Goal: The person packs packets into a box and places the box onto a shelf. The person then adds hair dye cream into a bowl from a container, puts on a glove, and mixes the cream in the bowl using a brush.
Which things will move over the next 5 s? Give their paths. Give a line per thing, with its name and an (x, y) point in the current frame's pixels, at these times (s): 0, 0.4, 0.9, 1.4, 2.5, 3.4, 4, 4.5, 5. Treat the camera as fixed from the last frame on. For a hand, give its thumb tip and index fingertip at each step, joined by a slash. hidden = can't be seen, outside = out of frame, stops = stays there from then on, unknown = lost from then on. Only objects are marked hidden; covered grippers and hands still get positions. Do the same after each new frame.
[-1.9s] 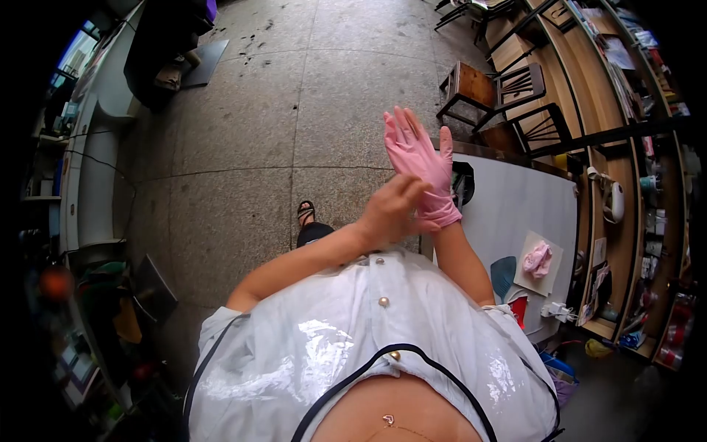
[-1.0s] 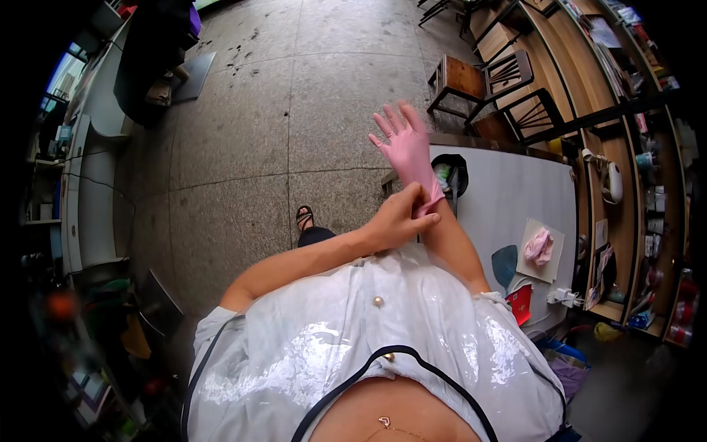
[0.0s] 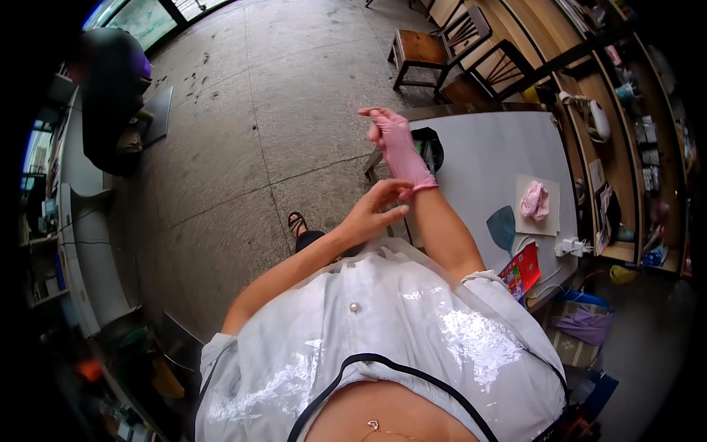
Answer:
black mixing bowl: (426, 149) (426, 149) (422, 156) (324, 143) (139, 136) (162, 32) (154, 12) outside outside
black tint brush: hidden (432, 173) (442, 174) (350, 141) (149, 117) (174, 18) outside outside outside
left hand: (406, 209)/(409, 187) (379, 169)/(380, 170) (399, 132)/(400, 145) (292, 121)/(325, 125) (134, 148)/(146, 128) (154, 48)/(166, 36) (149, 23)/(159, 17) (157, 4)/outside outside
right hand: (377, 110)/(366, 112) (444, 154)/(449, 152) (439, 159)/(432, 158) (357, 131)/(348, 123) (162, 110)/(170, 106) (188, 11)/(190, 10) outside outside outside

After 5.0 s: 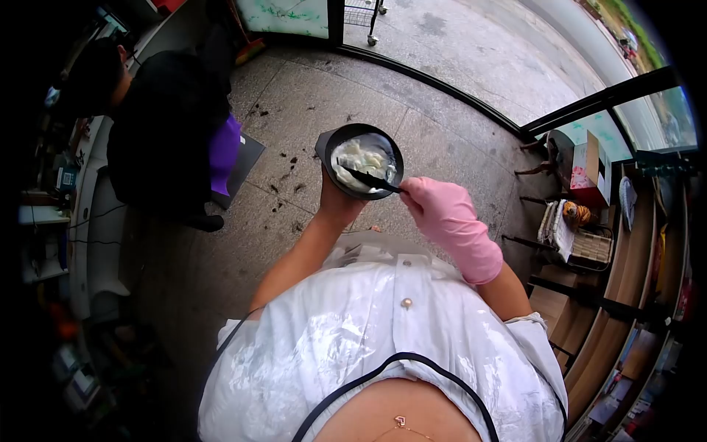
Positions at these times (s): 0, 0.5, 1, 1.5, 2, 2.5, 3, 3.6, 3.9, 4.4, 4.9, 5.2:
black mixing bowl: (362, 161) (384, 94) (355, 26) (345, 17) (358, 11) (366, 14) (367, 14) (367, 4) stops
black tint brush: (377, 182) (394, 90) (365, 8) (360, 6) (362, 5) (383, 5) (387, 2) outside outside (388, 2) (374, 1) (378, 1)
left hand: (335, 154)/(363, 145) (387, 102)/(387, 87) (357, 30)/(357, 20) (322, 11)/(345, 10) (334, 7)/(355, 6) (354, 11)/(365, 11) (373, 22)/(367, 12) (362, 4)/(368, 4) (350, 3)/(367, 3) (353, 5)/(372, 6) (375, 13)/(377, 4) (367, 5)/(373, 4)
right hand: (412, 191)/(415, 190) (420, 108)/(421, 108) (399, 11)/(397, 8) (391, 9)/(387, 6) (381, 7)/(384, 11) (399, 15)/(400, 16) (400, 9)/(403, 11) stops

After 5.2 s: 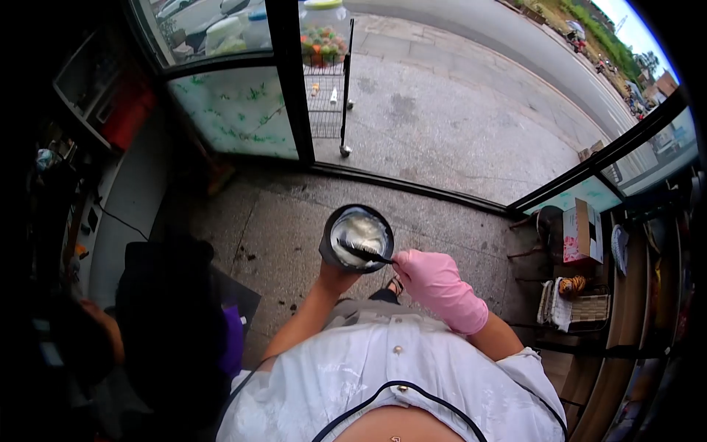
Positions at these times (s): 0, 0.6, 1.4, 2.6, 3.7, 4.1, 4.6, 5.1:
black mixing bowl: (358, 238) (381, 211) (445, 168) (446, 164) (448, 174) (433, 184) stops
black tint brush: (369, 255) (398, 229) (457, 180) (459, 174) (453, 181) (456, 167) (454, 189) (452, 168)
left hand: (352, 244)/(358, 224) (374, 213)/(387, 200) (456, 179)/(441, 155) (441, 162)/(439, 152) (455, 183)/(447, 163) (446, 199)/(435, 175) (432, 180)/(443, 175) (411, 178)/(433, 173)
right hand: (403, 270)/(406, 267) (430, 234)/(433, 237) (480, 189)/(481, 189) (481, 177)/(480, 175) stops

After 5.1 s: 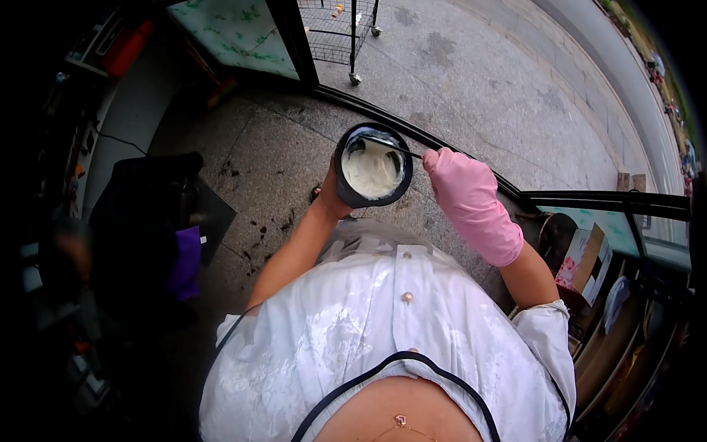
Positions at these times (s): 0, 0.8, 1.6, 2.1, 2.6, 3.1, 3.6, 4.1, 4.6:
black tint brush: (394, 147) (391, 157) (386, 179) (387, 159) (387, 185) (396, 160) (391, 183) (391, 159) (402, 189)
left hand: (336, 146)/(376, 143) (386, 179)/(378, 143) (364, 168)/(374, 151) (373, 187)/(369, 155) (356, 168)/(374, 153) (332, 158)/(383, 147) (343, 169)/(385, 149) (324, 156)/(379, 150) (354, 169)/(382, 156)
right hand: (438, 179)/(436, 172) (418, 176)/(424, 178) (418, 184)/(424, 182) (422, 177)/(425, 173) (424, 190)/(427, 187) (433, 175)/(435, 168) (430, 184)/(430, 178) (429, 173)/(433, 169) (437, 189)/(438, 182)

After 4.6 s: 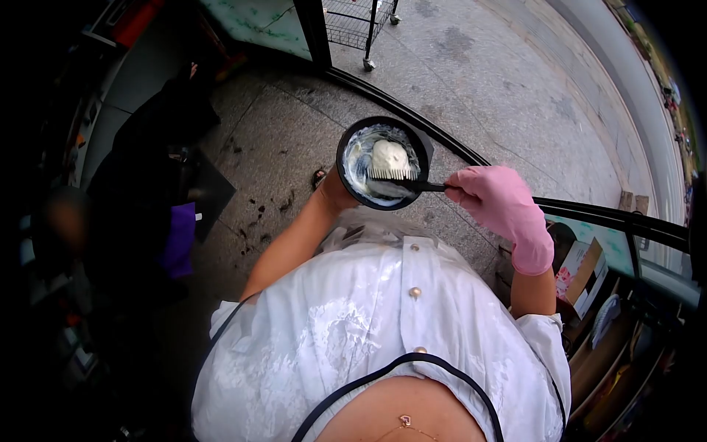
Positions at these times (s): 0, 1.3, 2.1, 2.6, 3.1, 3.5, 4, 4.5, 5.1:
black mixing bowl: (383, 162) (381, 168) (377, 160) (382, 167) (380, 158) (374, 155) (357, 165) (290, 187) (209, 239)
black tint brush: (412, 185) (404, 155) (412, 170) (394, 172) (415, 152) (394, 154) (389, 180) (291, 202) (201, 259)
left hand: (364, 158)/(393, 148) (369, 168)/(391, 150) (375, 184)/(384, 149) (359, 155)/(388, 149) (357, 144)/(389, 143) (351, 144)/(380, 143) (329, 161)/(360, 152) (263, 187)/(292, 166) (190, 244)/(203, 228)
right hand: (449, 188)/(450, 181) (442, 177)/(444, 171) (448, 185)/(452, 181) (441, 185)/(441, 177) (443, 168)/(448, 169) (430, 182)/(421, 174) (419, 190)/(423, 189) (336, 218)/(339, 214) (224, 263)/(231, 259)

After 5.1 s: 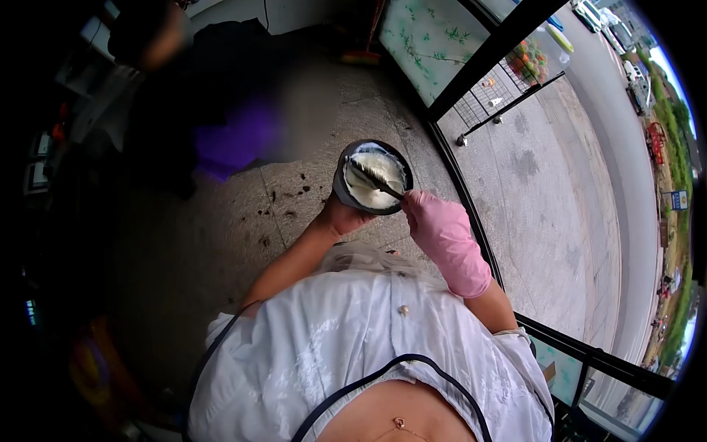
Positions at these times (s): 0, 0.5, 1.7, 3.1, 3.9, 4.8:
black mixing bowl: (373, 177) (314, 177) (283, 187) (322, 178) (304, 184) (291, 189)
black tint brush: (381, 186) (342, 170) (294, 204) (343, 173) (305, 206) (290, 207)
left hand: (344, 165)/(377, 165) (295, 166)/(318, 157) (255, 175)/(284, 165) (295, 166)/(324, 163) (282, 173)/(310, 168) (272, 177)/(298, 177)
right hand: (413, 206)/(419, 208) (367, 196)/(367, 196) (319, 208)/(327, 206) (366, 210)/(369, 209) (344, 221)/(346, 220) (331, 214)/(329, 209)

